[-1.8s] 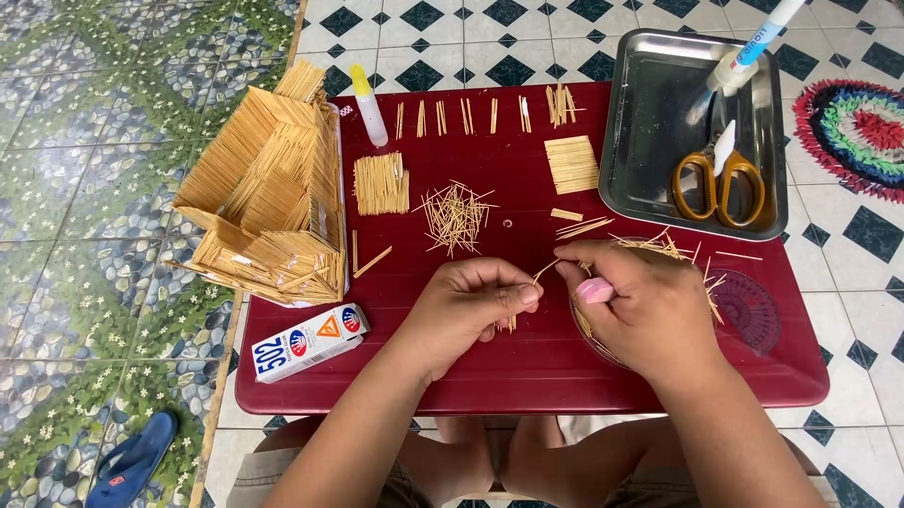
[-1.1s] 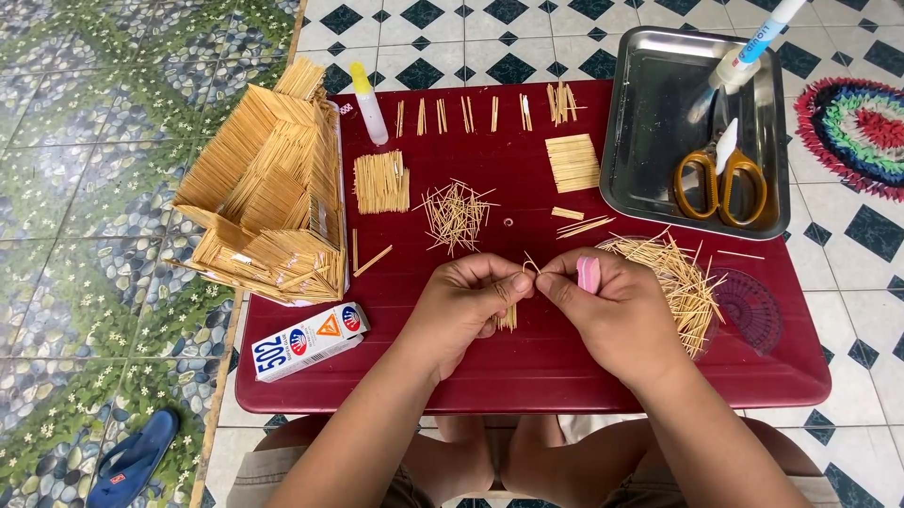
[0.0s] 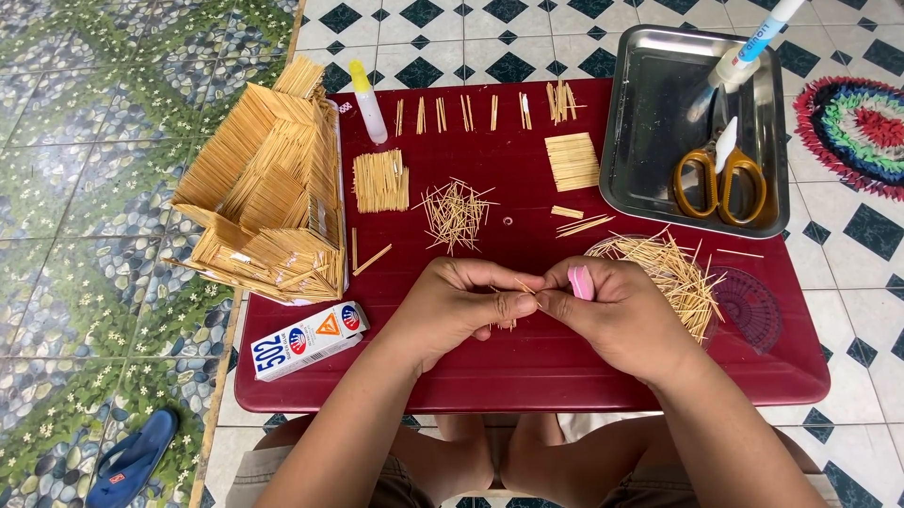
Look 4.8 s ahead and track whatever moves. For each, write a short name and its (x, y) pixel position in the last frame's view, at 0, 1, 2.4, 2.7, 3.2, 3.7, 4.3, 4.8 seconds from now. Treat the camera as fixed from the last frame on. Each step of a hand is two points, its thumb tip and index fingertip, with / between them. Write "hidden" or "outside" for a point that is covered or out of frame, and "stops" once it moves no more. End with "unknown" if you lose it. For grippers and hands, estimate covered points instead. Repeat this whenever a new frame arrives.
pink cutter: (581, 282) (656, 238) (627, 273) (630, 273) (628, 274) (626, 269) (574, 289) (593, 265)
left hand: (533, 304)/(531, 282) (447, 225)/(441, 209) (486, 262)/(496, 251) (486, 262)/(496, 251) (487, 263)/(499, 253) (488, 263)/(500, 253) (531, 279)/(532, 274) (514, 267)/(518, 254)
right hand: (539, 301)/(541, 305) (610, 250)/(601, 237) (614, 284)/(631, 266) (619, 279)/(632, 262) (620, 282)/(630, 267) (621, 285)/(631, 264) (543, 294)/(541, 285) (564, 285)/(555, 265)

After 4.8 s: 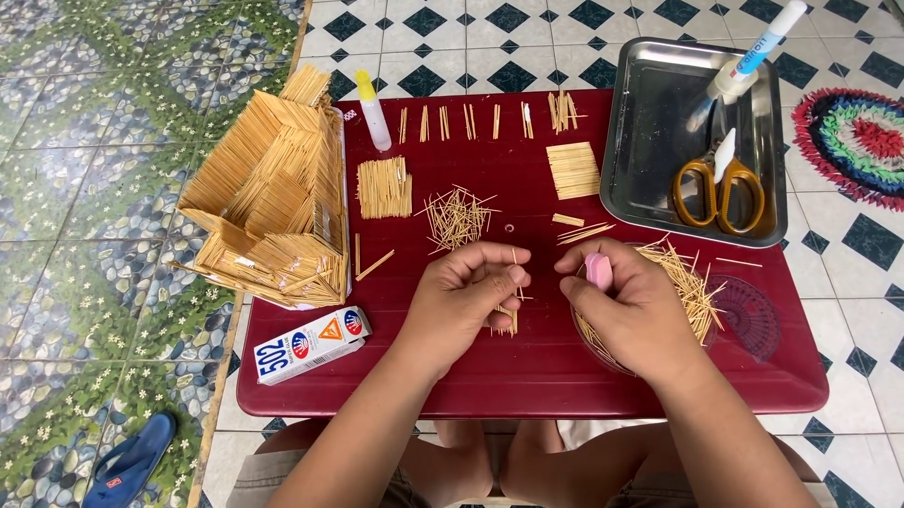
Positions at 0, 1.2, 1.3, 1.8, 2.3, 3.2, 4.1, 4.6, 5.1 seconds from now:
pink cutter: (599, 271) (659, 279) (646, 268) (552, 284) (623, 218) (650, 255) (642, 270) (652, 262) (591, 273)
wooden toothpick: (517, 272) (492, 250) (496, 249) (521, 261) (517, 254) hidden hidden hidden hidden
left hand: (521, 271)/(524, 258) (492, 257)/(501, 238) (497, 258)/(507, 242) (515, 282)/(519, 267) (513, 277)/(515, 263) (482, 267)/(490, 251) (490, 264)/(500, 254) (496, 267)/(505, 259) (535, 282)/(537, 275)
right hand: (571, 290)/(561, 270) (648, 305)/(682, 291) (632, 296)/(661, 267) (556, 297)/(542, 287) (634, 232)/(623, 239) (640, 289)/(640, 270) (629, 291)/(635, 280) (631, 282)/(632, 281) (552, 287)/(552, 283)

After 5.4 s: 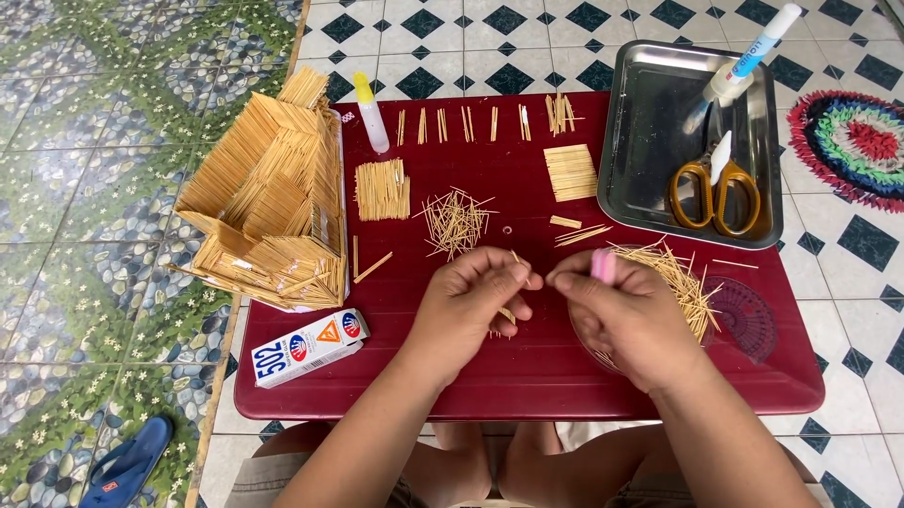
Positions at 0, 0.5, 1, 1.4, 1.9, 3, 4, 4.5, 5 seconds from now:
pink cutter: (603, 267) (697, 229) (648, 265) (634, 280) (675, 242) (602, 275) (592, 270) (542, 281) (545, 289)
wooden toothpick: hidden hidden hidden hidden (620, 259) (524, 258) (520, 278) (536, 277) (530, 288)
left hand: (521, 271)/(527, 276) (443, 236)/(447, 218) (485, 267)/(495, 252) (488, 266)/(498, 252) (492, 267)/(501, 255) (525, 275)/(530, 272) (527, 287)/(528, 278) (531, 295)/(535, 280) (530, 302)/(532, 293)
right hand: (564, 277)/(562, 275) (652, 234)/(640, 230) (631, 285)/(653, 285) (627, 286)/(642, 275) (630, 256)/(627, 254) (557, 290)/(555, 270) (580, 289)/(567, 281) (556, 286)/(545, 309) (557, 297)/(557, 327)

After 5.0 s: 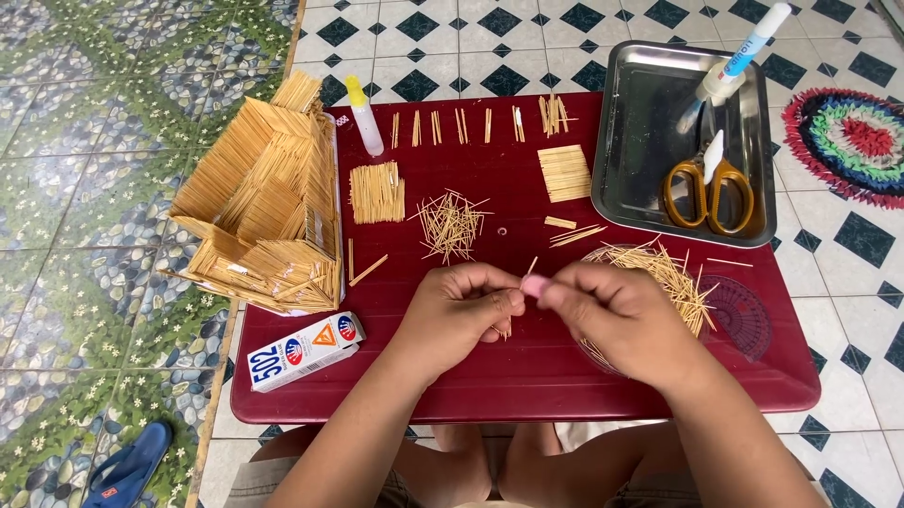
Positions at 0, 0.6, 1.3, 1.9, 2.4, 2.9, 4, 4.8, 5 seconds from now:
pink cutter: (535, 286) (553, 260) (524, 293) (531, 287) (564, 252) (588, 259) (556, 299) stops
right hand: (547, 294)/(548, 324) (565, 263)/(559, 287) (534, 296)/(524, 313) (544, 293)/(542, 313) (580, 259)/(566, 280) (583, 277)/(571, 252) (529, 344)/(532, 262) stops

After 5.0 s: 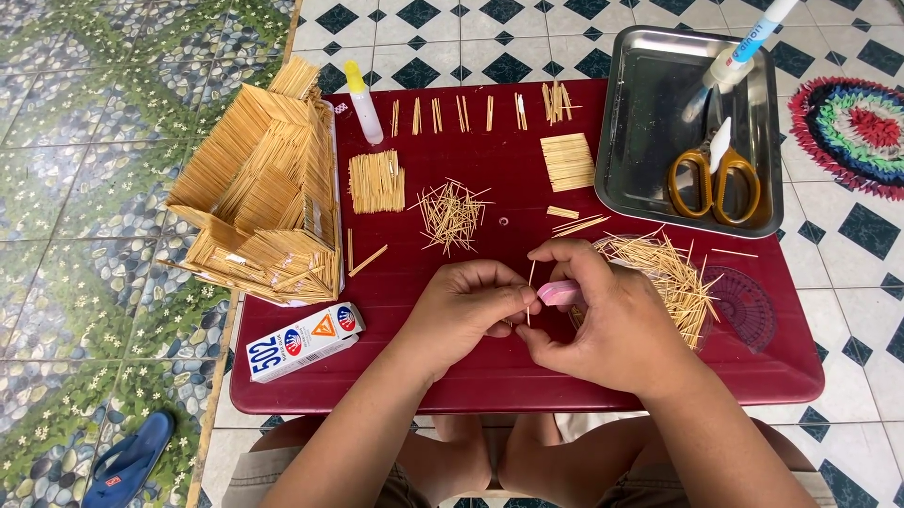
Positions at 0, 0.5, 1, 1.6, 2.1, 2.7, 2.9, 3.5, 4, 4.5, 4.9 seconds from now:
right hand: (538, 340)/(540, 257) (540, 339)/(543, 259) (545, 338)/(544, 261) (546, 337)/(546, 260) (547, 339)/(549, 240) (535, 334)/(533, 248) (529, 338)/(530, 250) (531, 334)/(534, 252) (534, 328)/(531, 252) (531, 325)/(532, 249) (529, 331)/(535, 246)

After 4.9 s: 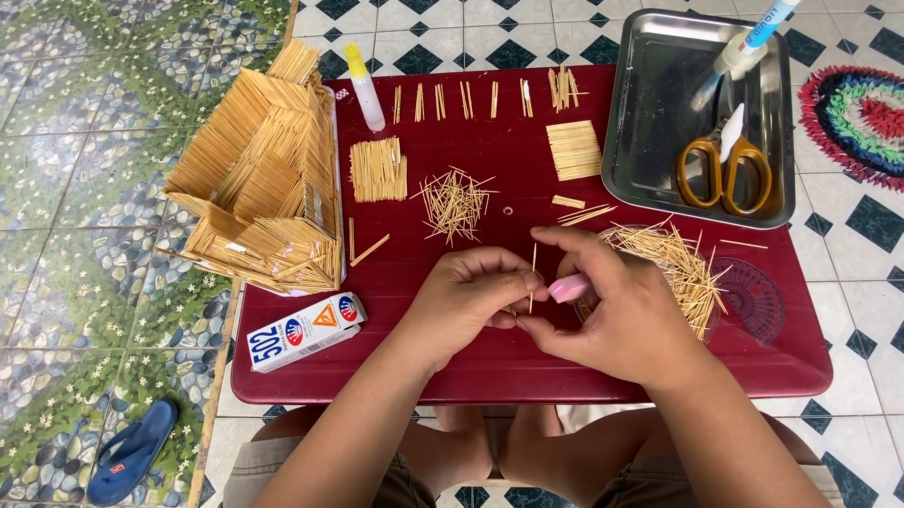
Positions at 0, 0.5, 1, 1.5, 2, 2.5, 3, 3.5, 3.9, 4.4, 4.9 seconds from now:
pink cutter: (569, 288) (597, 277) (601, 268) (584, 275) (580, 281) (582, 282) (578, 281) (583, 273) (607, 255) (620, 248) (593, 266)
wooden toothpick: (533, 278) (529, 260) (542, 271) (539, 284) (537, 280) (537, 280) (536, 281) (537, 282) (555, 266) (566, 253) (546, 267)
left hand: (538, 281)/(538, 283) (521, 283)/(527, 269) (540, 277)/(543, 284) (532, 268)/(533, 263) (528, 266)/(529, 266) (527, 265)/(528, 268) (526, 264)/(528, 267) (523, 265)/(528, 269) (525, 268)/(531, 278) (436, 213)/(450, 206) (527, 257)/(530, 246)
right hand: (533, 325)/(540, 239) (546, 275)/(547, 273) (550, 270)/(547, 268) (547, 289)/(542, 288) (541, 298)/(541, 298) (537, 297)/(541, 303) (538, 295)/(542, 303) (537, 285)/(545, 303) (554, 266)/(564, 276) (567, 251)/(570, 258) (546, 270)/(547, 281)

